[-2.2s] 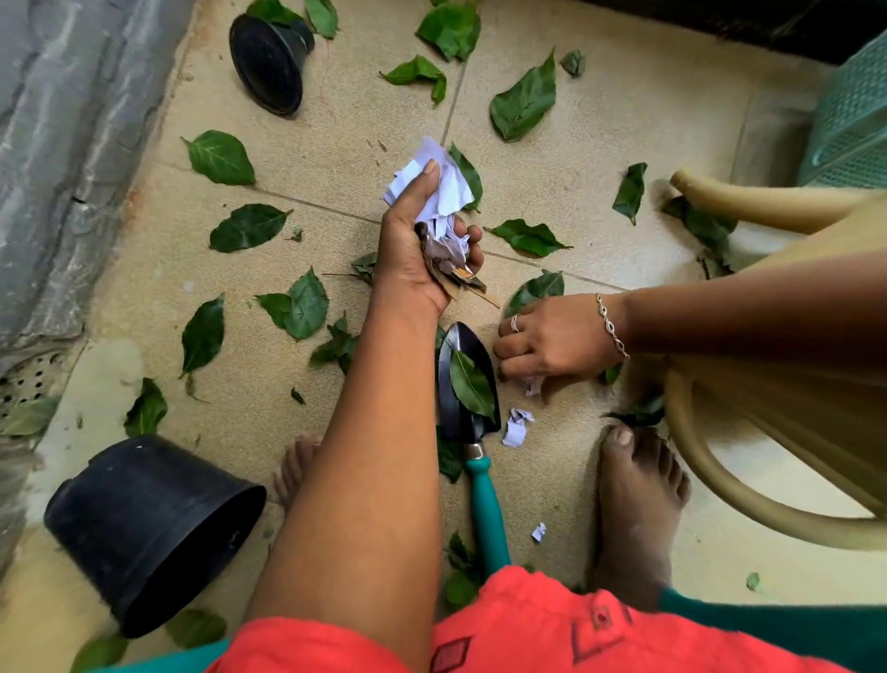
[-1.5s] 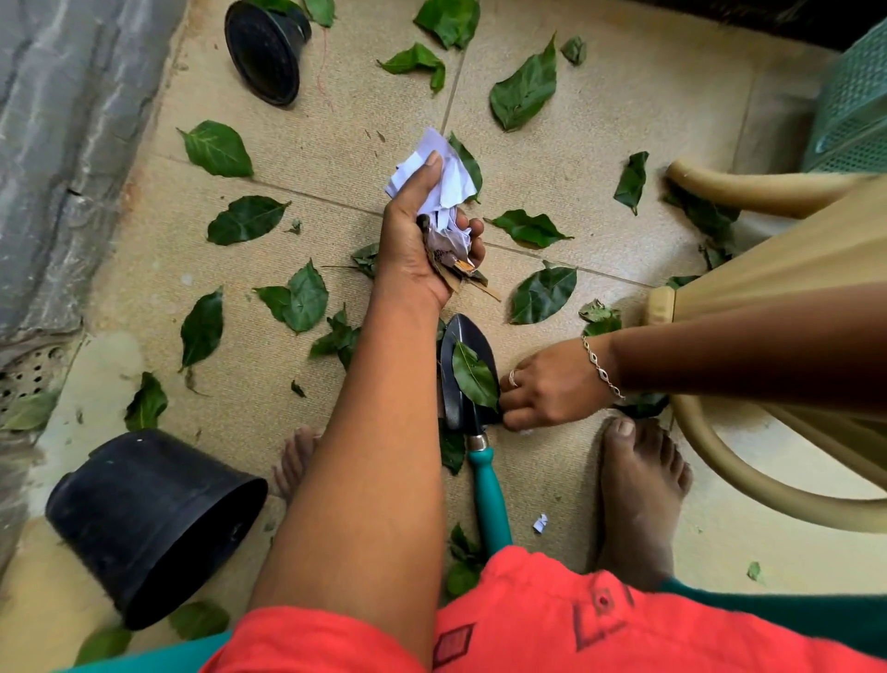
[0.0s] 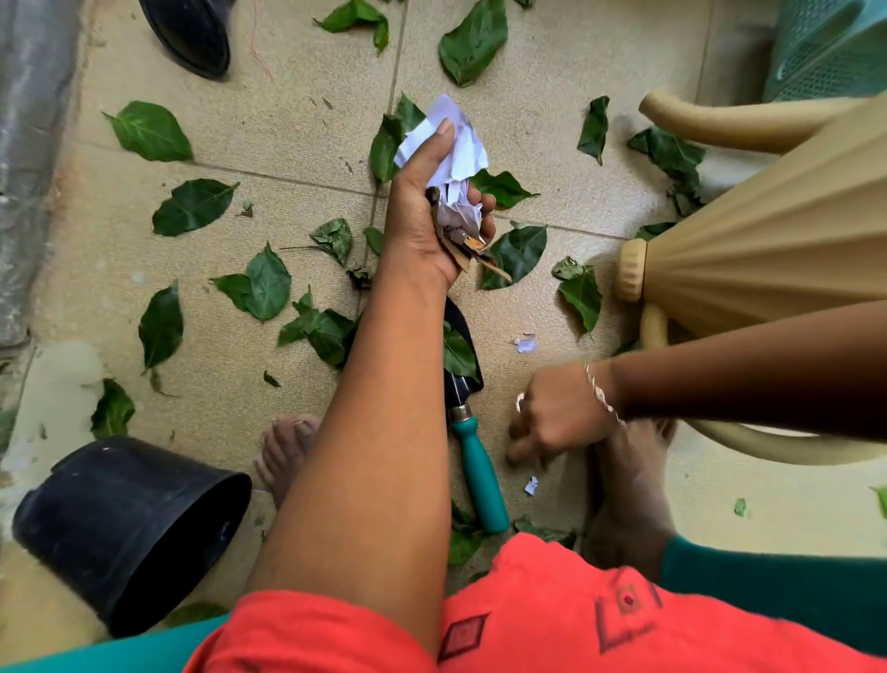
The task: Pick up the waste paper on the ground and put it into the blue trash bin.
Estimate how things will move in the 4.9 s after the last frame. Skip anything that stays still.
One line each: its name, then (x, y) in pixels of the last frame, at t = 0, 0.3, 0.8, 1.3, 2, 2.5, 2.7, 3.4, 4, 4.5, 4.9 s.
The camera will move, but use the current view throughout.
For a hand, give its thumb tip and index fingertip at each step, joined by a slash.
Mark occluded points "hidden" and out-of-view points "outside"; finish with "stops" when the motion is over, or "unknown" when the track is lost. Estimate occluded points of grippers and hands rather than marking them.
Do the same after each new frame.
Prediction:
bunch of paper and cardboard scraps: (453, 180) (462, 180) (445, 181) (384, 186) (366, 179) (368, 11) hidden hidden hidden hidden hidden
left hand: (456, 139)/(476, 159) (462, 142)/(483, 164) (445, 137)/(467, 164) (371, 136)/(396, 165) (317, 81)/(350, 56) unknown
right hand: (536, 478)/(516, 456) (506, 455)/(499, 451) (490, 319)/(492, 308) (482, 281)/(498, 285) (410, 3)/(394, 9) unknown

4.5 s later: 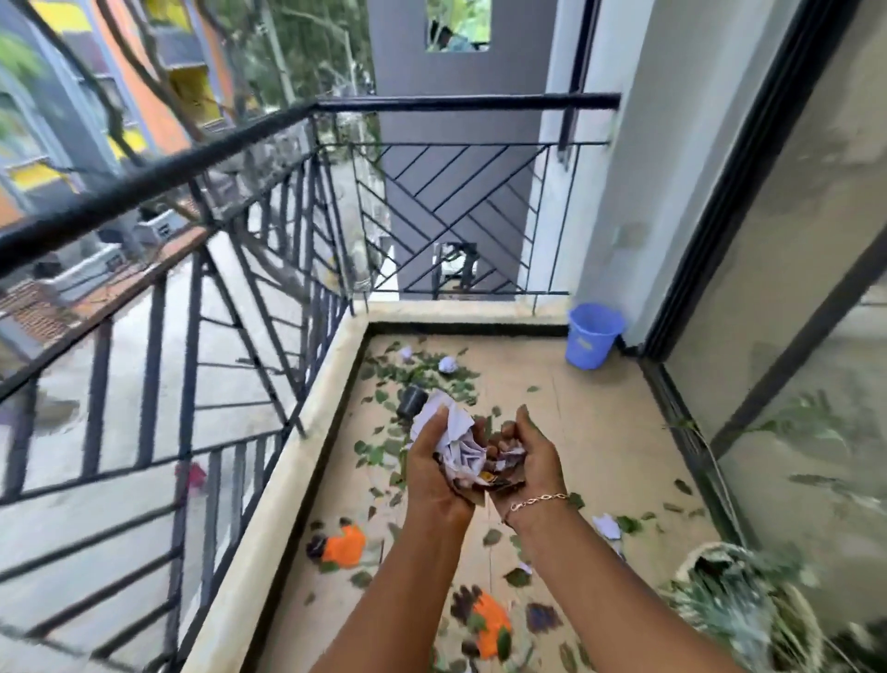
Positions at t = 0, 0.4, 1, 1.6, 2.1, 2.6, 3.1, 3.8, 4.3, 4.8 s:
bunch of paper and cardboard scraps: (460, 444) (449, 332) (457, 284) (505, 250) (575, 270) (592, 298) (591, 332) (592, 332) (592, 332) hidden
small torn white paper piece: (507, 454) (462, 311) (460, 254) (511, 222) (585, 225) (612, 248) (611, 303) hidden hidden hidden
left hand: (475, 406)/(468, 403) (437, 260)/(449, 277) (447, 231)/(451, 231) (502, 182)/(508, 194) (579, 209)/(587, 212) (602, 240)/(608, 252) (592, 281)/(599, 297) (617, 266)/(606, 271) (615, 295)/(619, 299) (564, 371)/(573, 378)
right hand: (514, 408)/(507, 436) (472, 289)/(463, 297) (468, 238)/(460, 241) (517, 213)/(511, 210) (590, 223)/(581, 211) (614, 251)/(611, 236) (620, 302)/(611, 298) (625, 282)/(628, 281) (629, 308)/(643, 312) (521, 380)/(535, 385)

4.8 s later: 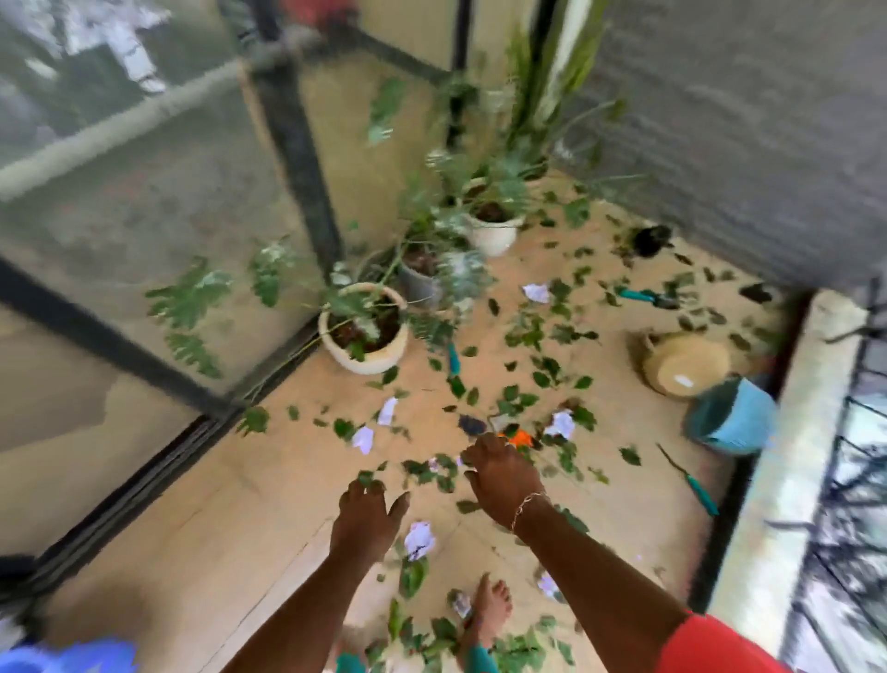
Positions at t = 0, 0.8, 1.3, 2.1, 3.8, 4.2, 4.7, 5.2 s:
crumpled white paper: (536, 293) (536, 293) (536, 293) (536, 293) (469, 383) (468, 381) (458, 381) (476, 377)
large crumpled white paper: (560, 425) (560, 425) (560, 425) (560, 425) (560, 425) (552, 418) (495, 362) (524, 350)
left hand: (403, 493)/(380, 489) (635, 349)/(612, 353) (615, 236)/(597, 246) (567, 279)/(560, 292) (487, 368)/(489, 368) (489, 365)/(487, 367) (482, 352)/(479, 359) (488, 344)/(503, 339)
right hand: (483, 516)/(478, 486) (726, 387)/(728, 375) (697, 235)/(691, 235) (584, 266)/(582, 270) (547, 390)/(536, 392) (559, 397)/(553, 402) (513, 356)/(504, 353) (538, 344)/(530, 337)

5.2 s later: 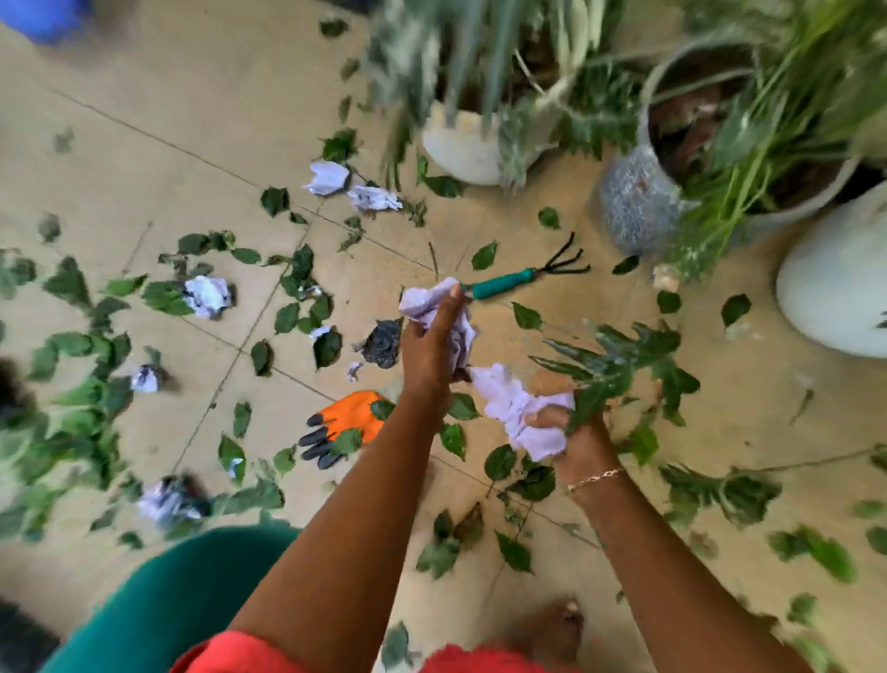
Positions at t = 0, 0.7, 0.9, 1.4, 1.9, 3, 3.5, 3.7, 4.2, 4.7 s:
crumpled white paper: (441, 319) outside outside outside outside outside outside outside hidden hidden
large crumpled white paper: (521, 411) outside outside outside outside outside outside outside hidden hidden

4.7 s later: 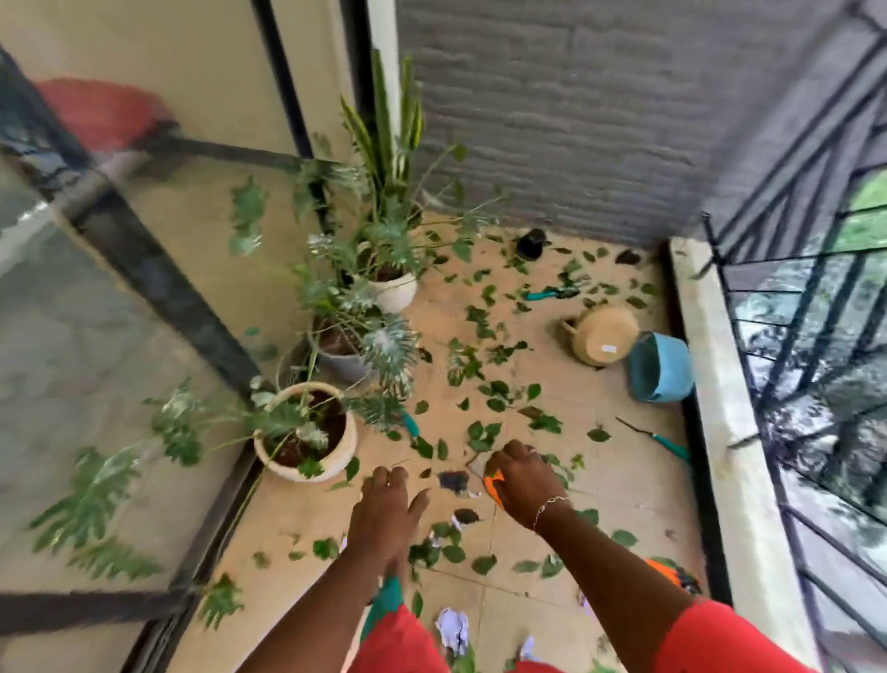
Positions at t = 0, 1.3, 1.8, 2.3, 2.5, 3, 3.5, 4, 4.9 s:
tiny white paper scrap: hidden hidden hidden hidden hidden hidden (579, 553) (557, 558) (580, 602)
left hand: (426, 488)/(406, 470) (619, 298)/(614, 295) (714, 313)/(711, 317) (767, 354)/(771, 361) (778, 396)/(784, 402) (727, 482)/(709, 475) (606, 503)/(605, 506) (574, 554)/(572, 560) (578, 583)/(609, 615)
right hand: (497, 480)/(493, 461) (641, 364)/(650, 369) (719, 380)/(728, 396) (718, 415)/(720, 434) (685, 427)/(682, 447) (630, 511)/(627, 528) (565, 554)/(567, 563) (553, 559)/(561, 572) (571, 606)/(579, 606)

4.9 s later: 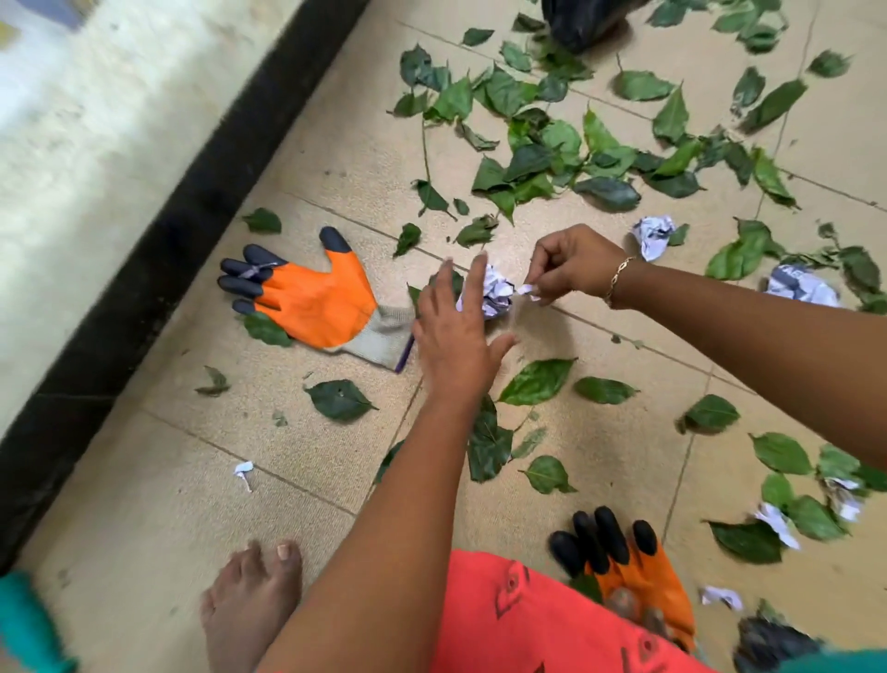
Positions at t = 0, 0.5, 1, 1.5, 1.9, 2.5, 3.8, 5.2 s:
crumpled printed paper ball: (489, 291) (401, 271) (186, 444) (175, 465) (280, 358) (545, 275) (675, 283) hidden
small crumpled white paper: (653, 236) (653, 236) (653, 236) (653, 236) (653, 236) (651, 237) (738, 283) hidden
thin white paper shred: (244, 472) (244, 472) (244, 472) (229, 455) hidden hidden hidden hidden
left hand: (514, 326)/(477, 249) (428, 276)/(397, 261) (194, 432)/(165, 437) (178, 455)/(154, 466) (261, 313)/(259, 337) (574, 253)/(536, 249) (695, 222)/(684, 231) unknown
right hand: (539, 292)/(535, 282) (508, 283)/(493, 288) (260, 434)/(253, 420) (231, 446)/(237, 442) (362, 368)/(347, 386) (658, 253)/(672, 244) (744, 287)/(770, 214) unknown

